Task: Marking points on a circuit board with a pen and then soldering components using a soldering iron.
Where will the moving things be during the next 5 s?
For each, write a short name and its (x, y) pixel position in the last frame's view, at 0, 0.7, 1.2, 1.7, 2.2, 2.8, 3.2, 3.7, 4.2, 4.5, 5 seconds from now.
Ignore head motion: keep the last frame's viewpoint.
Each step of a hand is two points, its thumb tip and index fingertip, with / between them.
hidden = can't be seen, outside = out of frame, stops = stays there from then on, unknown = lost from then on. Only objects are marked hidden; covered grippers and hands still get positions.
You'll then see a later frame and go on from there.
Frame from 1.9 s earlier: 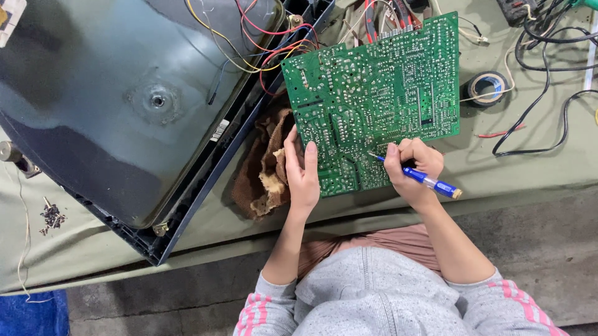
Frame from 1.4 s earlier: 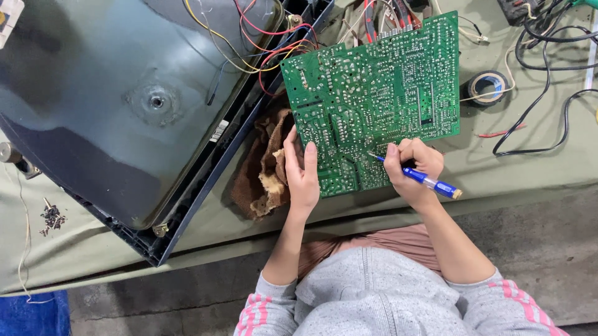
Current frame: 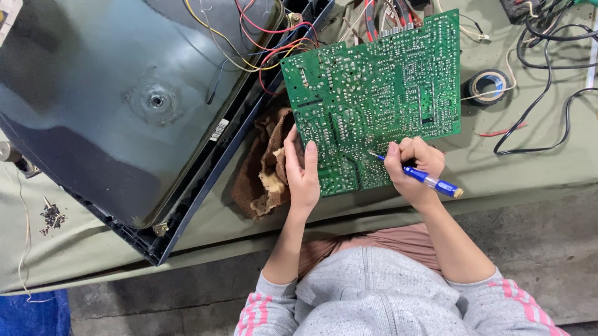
blue pen-like tester screwdriver: (420, 175) (420, 174) (419, 175) (406, 192) (402, 195) (398, 190) (396, 185) (408, 188) (393, 195) stops
right hand: (391, 142)/(406, 168) (392, 142)/(405, 168) (394, 142)/(406, 167) (387, 152)/(396, 179) (387, 158)/(394, 184) (388, 153)/(393, 181) (383, 149)/(389, 178) (387, 151)/(393, 177) (363, 163)/(377, 186) (362, 162)/(375, 186) (353, 165)/(369, 185)

